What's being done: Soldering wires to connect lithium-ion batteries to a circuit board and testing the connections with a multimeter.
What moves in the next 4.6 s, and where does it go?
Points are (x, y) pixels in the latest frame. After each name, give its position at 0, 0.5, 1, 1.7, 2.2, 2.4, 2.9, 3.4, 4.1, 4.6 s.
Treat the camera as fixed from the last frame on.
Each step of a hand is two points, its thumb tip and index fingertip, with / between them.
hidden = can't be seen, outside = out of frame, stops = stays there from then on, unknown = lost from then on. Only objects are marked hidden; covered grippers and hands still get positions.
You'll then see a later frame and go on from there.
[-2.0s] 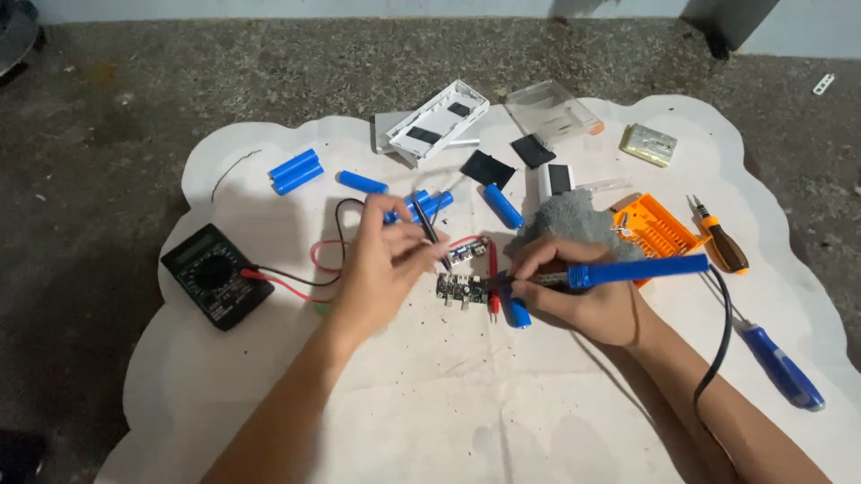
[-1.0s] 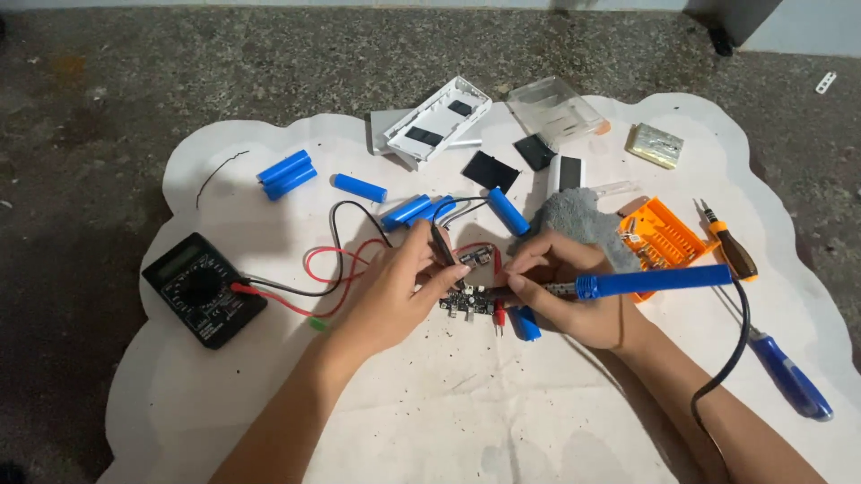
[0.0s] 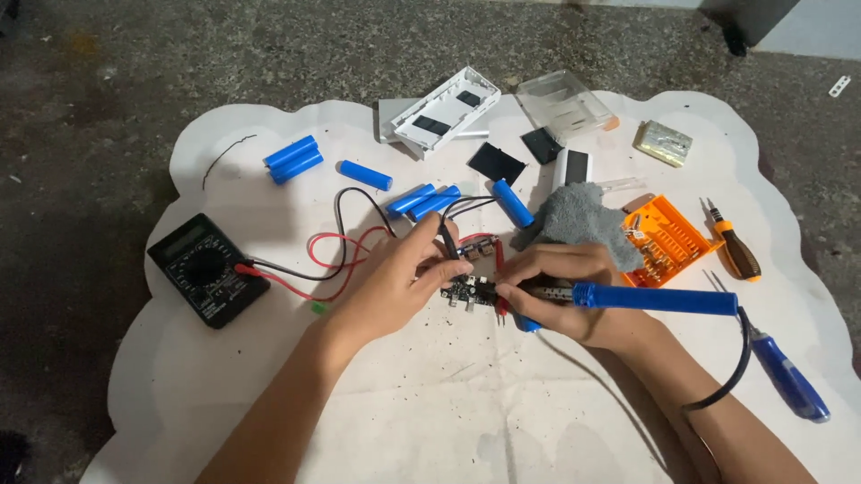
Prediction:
blue soldering iron: (608, 296) (594, 303) (598, 310) (614, 290) (623, 289) (609, 288) (612, 286) (611, 307) (560, 345) (560, 345)
black multimeter probe: (449, 243) (448, 242) (449, 243) (446, 241) (435, 243) (447, 251) (451, 250) (444, 249) (442, 248) (425, 242)
red multimeter probe: (500, 276) (500, 276) (500, 276) (500, 276) (500, 276) (500, 276) (500, 276) (500, 276) (524, 242) (507, 260)
left hand: (460, 266)/(453, 247) (460, 263)/(452, 247) (462, 263)/(454, 246) (461, 262)/(451, 244) (459, 260)/(443, 242) (464, 267)/(451, 248) (471, 267)/(457, 249) (463, 265)/(450, 248) (462, 264)/(450, 248) (440, 263)/(443, 258)
right hand: (497, 294)/(500, 296) (485, 290)/(491, 298) (488, 291)/(494, 301) (506, 285)/(514, 296) (504, 289)/(511, 286) (496, 288)/(508, 286) (503, 284)/(512, 281) (617, 251)/(581, 233) (526, 252)/(515, 212) (482, 272)/(482, 257)

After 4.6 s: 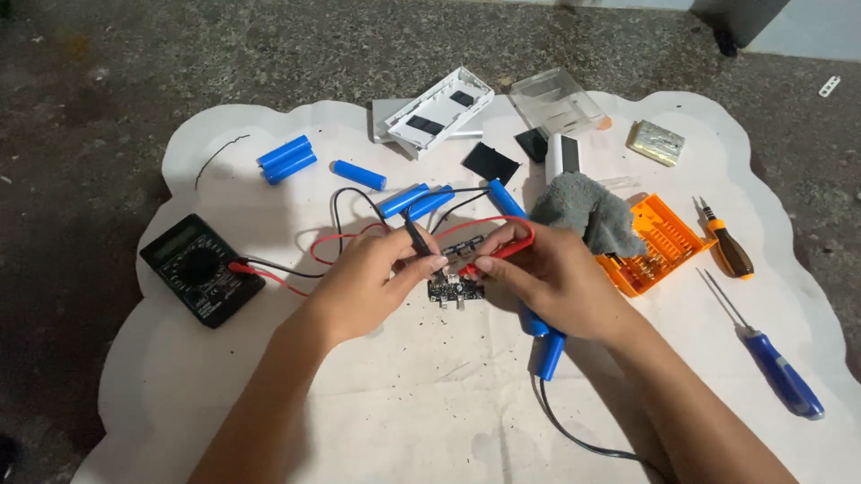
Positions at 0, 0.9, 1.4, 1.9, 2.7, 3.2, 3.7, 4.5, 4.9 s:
black multimeter probe: (418, 241) (425, 249) (423, 250) (423, 263) (415, 259) (416, 269) (418, 269) (422, 237) (427, 254)
red multimeter probe: (498, 255) (491, 262) (513, 235) (505, 236) (489, 258) stops
left hand: (434, 261)/(436, 257) (436, 264)/(441, 260) (449, 277)/(456, 258) (448, 265)/(452, 270) (431, 270)/(431, 264) (434, 277)/(434, 261) (433, 279)/(436, 270) (442, 243)/(450, 242) (441, 258)/(444, 255)
right hand: (475, 270)/(475, 256) (470, 272)/(476, 261) (496, 228)/(491, 245) (492, 232)/(490, 246) (474, 265)/(479, 257) (475, 267)/(478, 258) (476, 264)/(479, 257) (474, 270)/(475, 260) (476, 273)/(475, 260)

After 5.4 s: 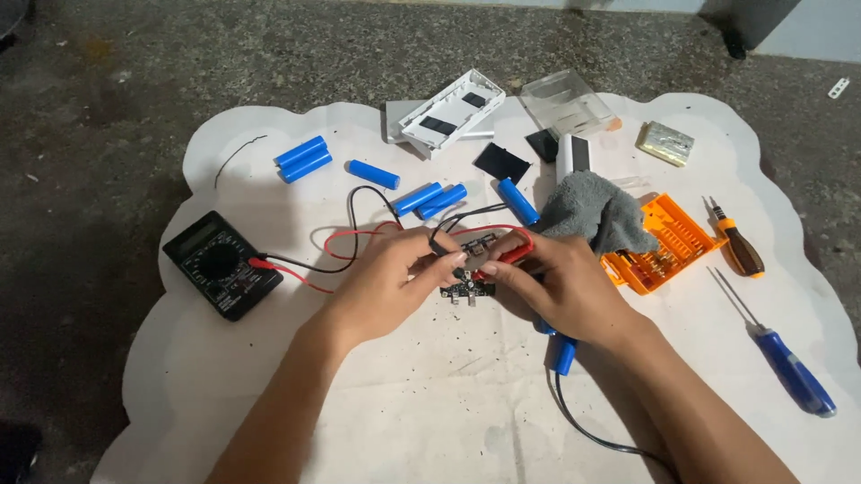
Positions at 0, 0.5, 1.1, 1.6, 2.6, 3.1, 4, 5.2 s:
black multimeter probe: (444, 253) (441, 253) (427, 249) (430, 250) (434, 258) (434, 256) (429, 250) (428, 251)
red multimeter probe: (506, 259) (507, 259) (493, 263) (493, 266) (490, 267) (492, 268) (494, 266) (496, 261)
right hand: (486, 270)/(486, 258) (486, 271)/(488, 259) (472, 274)/(472, 264) (474, 278)/(473, 268) (466, 276)/(466, 270) (469, 277)/(468, 268) (475, 274)/(474, 266) (474, 269)/(473, 265)

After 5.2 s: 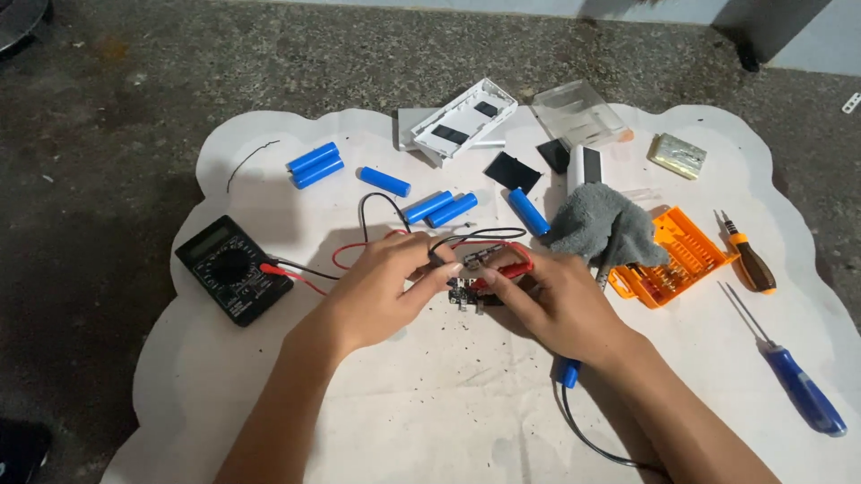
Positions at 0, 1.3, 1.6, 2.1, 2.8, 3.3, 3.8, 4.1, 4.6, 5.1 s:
red multimeter probe: (506, 273) (501, 276) (502, 275) (525, 263) (518, 266) (515, 271) (517, 268) (516, 270) (515, 272) (510, 276)
left hand: (456, 268)/(456, 275) (453, 267)/(453, 273) (450, 265)/(452, 271) (457, 265)/(458, 271) (471, 265)/(471, 274) (468, 265)/(469, 274) (467, 262)/(466, 277) (464, 262)/(465, 273) (464, 259)/(467, 266) (466, 259)/(471, 264)
right hand: (484, 280)/(483, 276) (482, 282)/(481, 278) (482, 282)/(479, 279) (508, 268)/(504, 264) (500, 274)/(498, 266) (497, 278)/(495, 272) (499, 278)/(496, 268) (495, 278)/(493, 270) (493, 280)/(488, 270) (486, 284)/(484, 275)

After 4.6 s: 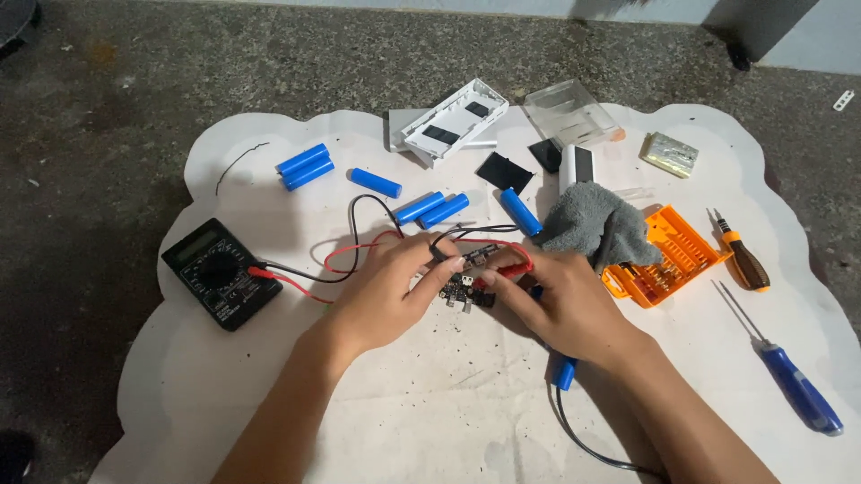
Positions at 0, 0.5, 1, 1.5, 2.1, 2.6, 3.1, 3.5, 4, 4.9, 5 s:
black multimeter probe: (441, 255) (445, 255) (445, 258) (443, 254) (444, 253) (444, 255) (440, 253) (440, 253) (434, 255) (424, 250) (425, 249)
red multimeter probe: (507, 272) (502, 276) (502, 267) (505, 265) (503, 270) (498, 274) (500, 272) (500, 272) (497, 272) (486, 273) (485, 273)
left hand: (455, 259)/(458, 266) (458, 259)/(463, 264) (463, 271)/(464, 264) (463, 268)/(463, 264) (460, 266)/(463, 263) (460, 265)/(465, 263) (456, 266)/(462, 262) (453, 268)/(460, 263) (449, 268)/(453, 265) (436, 265)/(444, 262) (438, 263)/(446, 261)
right hand: (485, 280)/(480, 270) (478, 284)/(476, 275) (479, 281)/(481, 273) (481, 278)/(480, 269) (476, 280)/(473, 272) (472, 282)/(471, 275) (473, 283)/(469, 275) (472, 283)/(469, 276) (468, 283)/(465, 274) (458, 281)/(456, 272) (458, 281)/(456, 272)

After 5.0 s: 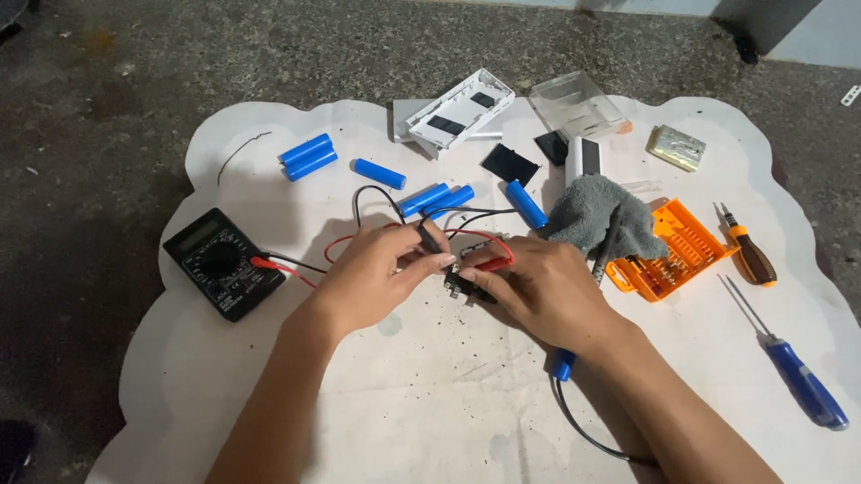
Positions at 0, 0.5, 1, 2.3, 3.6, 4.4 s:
black multimeter probe: (429, 241) (431, 240) (430, 241) (460, 252) (468, 255) (460, 255)
red multimeter probe: (491, 265) (491, 264) (518, 253) (523, 250) stops
left hand: (443, 254)/(450, 253) (445, 255)/(450, 254) (444, 258)/(447, 255) (475, 263)/(474, 257) (482, 268)/(484, 261) (476, 263)/(484, 254)
right hand: (463, 273)/(461, 264) (464, 274)/(464, 266) (489, 264)/(489, 260) (500, 263)/(499, 260) stops

